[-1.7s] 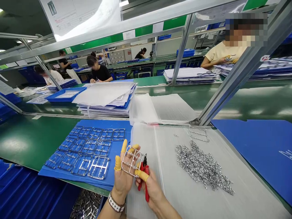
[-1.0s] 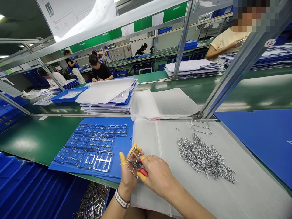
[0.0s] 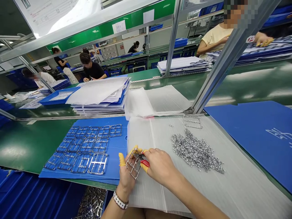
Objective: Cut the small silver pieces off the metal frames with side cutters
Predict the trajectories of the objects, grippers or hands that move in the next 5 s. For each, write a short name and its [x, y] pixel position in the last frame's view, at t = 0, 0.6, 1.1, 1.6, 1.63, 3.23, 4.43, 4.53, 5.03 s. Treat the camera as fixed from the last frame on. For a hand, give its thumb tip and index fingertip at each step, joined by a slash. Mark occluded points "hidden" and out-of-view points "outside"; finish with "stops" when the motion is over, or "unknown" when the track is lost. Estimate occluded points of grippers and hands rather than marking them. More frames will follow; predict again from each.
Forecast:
red-handled side cutters: [144, 161] [147, 163] [149, 166] [147, 171] [146, 171] [140, 174] [142, 168] stops
silver metal frame: [134, 164] [134, 164] [135, 163] [133, 160] [133, 160] [138, 152] [134, 162] stops
left hand: [121, 152]/[136, 146] [122, 151]/[137, 147] [122, 150]/[137, 147] [119, 149]/[134, 144] [119, 149]/[134, 144] [122, 150]/[129, 143] [124, 152]/[137, 147] stops
right hand: [144, 161]/[145, 158] [148, 163]/[149, 160] [151, 166]/[152, 163] [149, 170]/[149, 166] [149, 171]/[149, 167] [146, 173]/[137, 172] [142, 168]/[142, 164] stops

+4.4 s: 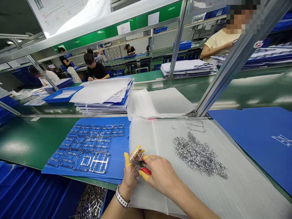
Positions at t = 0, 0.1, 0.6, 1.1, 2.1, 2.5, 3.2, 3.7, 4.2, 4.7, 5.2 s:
red-handled side cutters: [144, 168] [144, 168] [144, 168] [151, 164] [150, 163] [155, 164] [152, 168] [150, 171] [148, 173] [160, 165] [154, 167]
silver metal frame: [136, 162] [136, 161] [137, 162] [139, 164] [139, 164] [138, 163] [139, 162] [137, 160] [139, 161] [143, 161] hidden
left hand: [126, 152]/[140, 147] [126, 152]/[139, 147] [127, 152]/[139, 147] [126, 151]/[142, 148] [129, 153]/[142, 148] [125, 150]/[140, 148] [126, 151]/[142, 148] [123, 150]/[139, 145] [125, 150]/[139, 146] [130, 151]/[142, 145] [78, 197]/[79, 180]
right hand: [144, 168]/[144, 164] [144, 168]/[144, 164] [145, 168]/[146, 165] [151, 163]/[152, 161] [152, 162]/[153, 161] [155, 164]/[156, 162] [155, 167]/[155, 165] [152, 172]/[153, 168] [151, 173]/[150, 170] [159, 166]/[158, 160] [148, 169]/[149, 161]

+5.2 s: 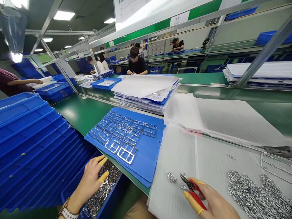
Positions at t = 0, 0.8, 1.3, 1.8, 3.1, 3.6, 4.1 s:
red-handled side cutters: [193, 191] [188, 192] [185, 201] hidden hidden hidden [127, 176]
silver metal frame: hidden hidden hidden hidden [97, 180] [100, 173] [103, 167]
left hand: [108, 172]/[110, 158] [126, 162]/[129, 163] [123, 169]/[126, 167] outside/[102, 218] [87, 200]/[90, 197] unknown
right hand: [184, 188]/[184, 180] [182, 193]/[183, 182] [178, 205]/[177, 186] unknown

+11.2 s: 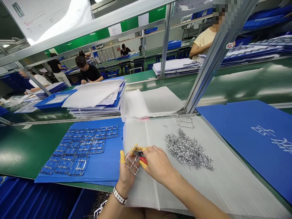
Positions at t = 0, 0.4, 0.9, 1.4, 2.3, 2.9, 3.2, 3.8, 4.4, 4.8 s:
red-handled side cutters: [142, 159] [142, 159] [142, 159] [141, 159] [144, 162] [142, 169] [142, 168] [152, 154] [133, 176] [138, 162]
silver metal frame: [133, 161] [133, 161] [133, 161] [133, 161] [133, 160] [132, 157] [133, 157] [132, 156] [131, 155] [130, 161]
right hand: [143, 159]/[143, 153] [144, 159]/[144, 154] [144, 159]/[145, 156] [145, 158]/[145, 156] [149, 163]/[148, 160] [144, 168]/[143, 163] [144, 168]/[143, 162] [145, 157]/[145, 155] [137, 172]/[128, 166] [138, 163]/[136, 158]

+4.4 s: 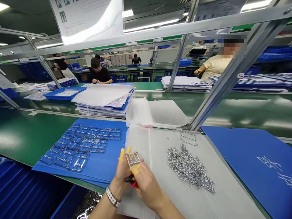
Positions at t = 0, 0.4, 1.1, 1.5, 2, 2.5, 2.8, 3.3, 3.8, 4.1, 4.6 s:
red-handled side cutters: [133, 181] [139, 169] [138, 171] [144, 166] [143, 166] [143, 167] [143, 166] [145, 172] [143, 172] [142, 177] [139, 176]
silver metal frame: [133, 160] [131, 165] [132, 166] [134, 167] [134, 167] [134, 168] [134, 167] [132, 166] [133, 165] [133, 163] [135, 163]
left hand: [124, 149]/[131, 146] [121, 150]/[135, 148] [123, 152]/[137, 150] [123, 152]/[138, 151] [124, 152]/[139, 151] [124, 152]/[139, 151] [124, 152]/[138, 151] [120, 150]/[136, 149] stops
right hand: [137, 178]/[130, 171] [139, 169]/[137, 164] [138, 171]/[138, 168] [145, 167]/[147, 165] [144, 168]/[145, 165] [143, 167]/[145, 165] [144, 166]/[146, 164] [147, 173]/[148, 171] [147, 172]/[146, 170] [145, 177]/[145, 174] [144, 178]/[142, 176]

